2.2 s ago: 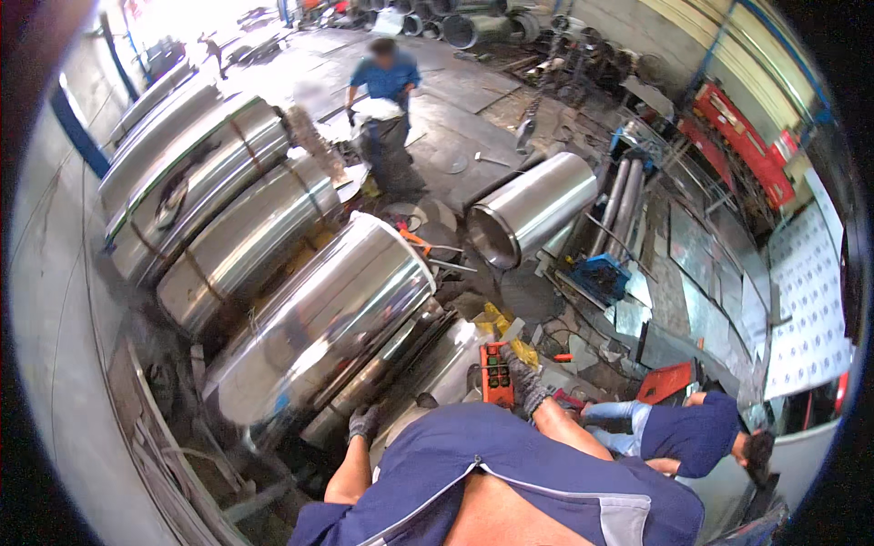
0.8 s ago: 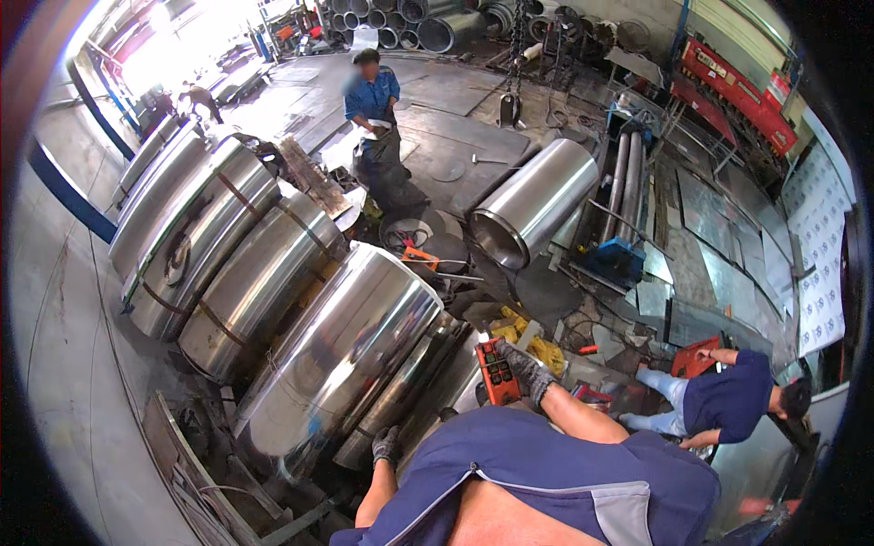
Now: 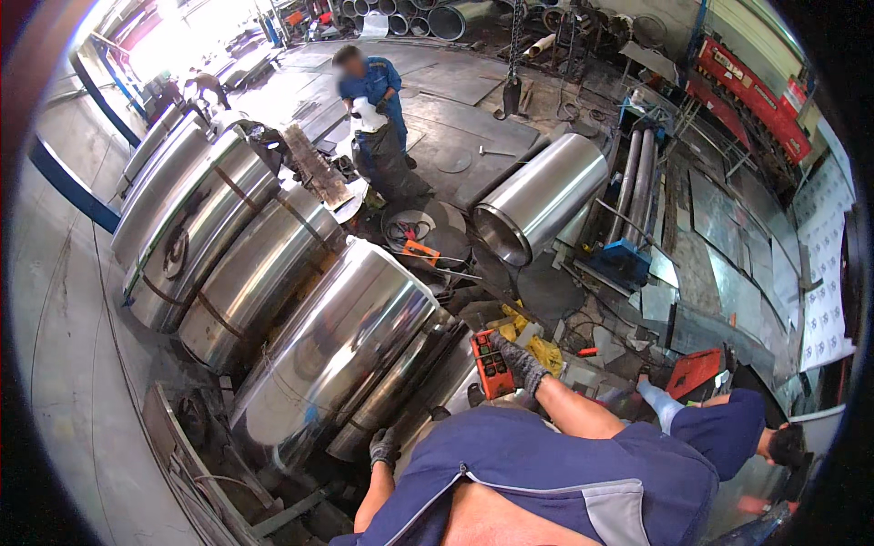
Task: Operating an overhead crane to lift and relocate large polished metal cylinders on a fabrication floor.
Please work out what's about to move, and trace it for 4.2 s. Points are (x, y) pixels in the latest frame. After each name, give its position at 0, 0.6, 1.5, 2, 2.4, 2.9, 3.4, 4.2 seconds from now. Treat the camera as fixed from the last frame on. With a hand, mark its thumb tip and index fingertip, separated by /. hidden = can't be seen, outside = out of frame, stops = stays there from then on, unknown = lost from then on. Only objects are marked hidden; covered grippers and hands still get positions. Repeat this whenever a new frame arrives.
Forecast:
orange crane remote control: (493, 363) (509, 349) (518, 312) (511, 312) (505, 314) (505, 329) (496, 335) (492, 338)
right hand: (494, 335)/(483, 345) (513, 319)/(501, 331) (528, 283)/(515, 292) (519, 303)/(510, 293) (512, 303)/(503, 302) (510, 320)/(503, 314) (502, 327)/(496, 318) (497, 327)/(487, 325)

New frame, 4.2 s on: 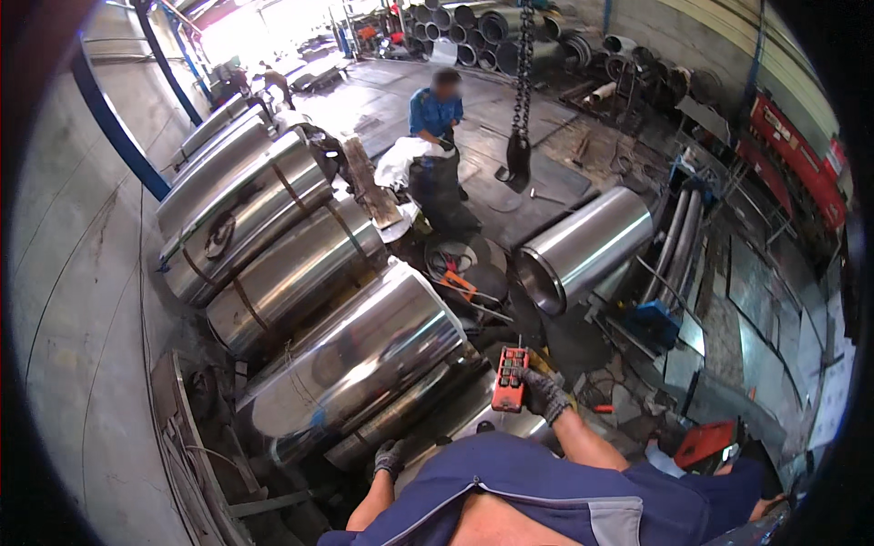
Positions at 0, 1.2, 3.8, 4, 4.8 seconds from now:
orange crane remote control: (511, 379) (517, 389) (490, 431) (494, 431) (431, 435)
black lifting chain sling with hooks: (522, 109) (522, 109) (335, 256) (324, 277) (253, 331)
left hand: (405, 437)/(398, 435) (412, 481)/(403, 485) (290, 141)/(289, 139) (262, 158)/(261, 159) (186, 197)/(185, 198)
right hand: (517, 370)/(508, 366) (521, 378)/(515, 376) (501, 427)/(497, 419) (504, 427)/(502, 421) (443, 425)/(438, 416)

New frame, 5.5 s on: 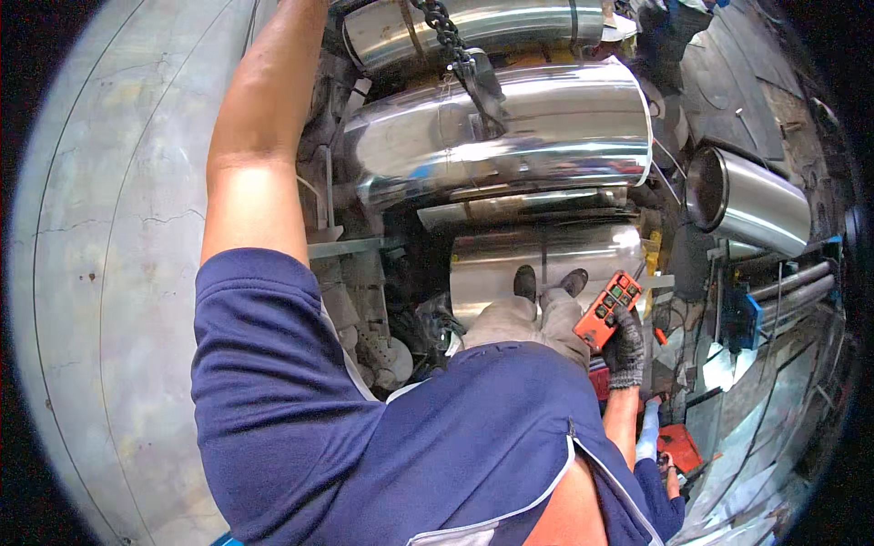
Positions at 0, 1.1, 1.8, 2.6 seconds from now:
orange crane remote control: (608, 310) (635, 297) (586, 305) (590, 308)
black lifting chain sling with hooks: (456, 52) (405, 37) (453, 64) (368, 131)
left hand: outside outside outside (308, 81)/(298, 73)
right hand: (625, 311)/(620, 296) (656, 291)/(647, 283) (609, 292)/(598, 288) (607, 291)/(598, 287)

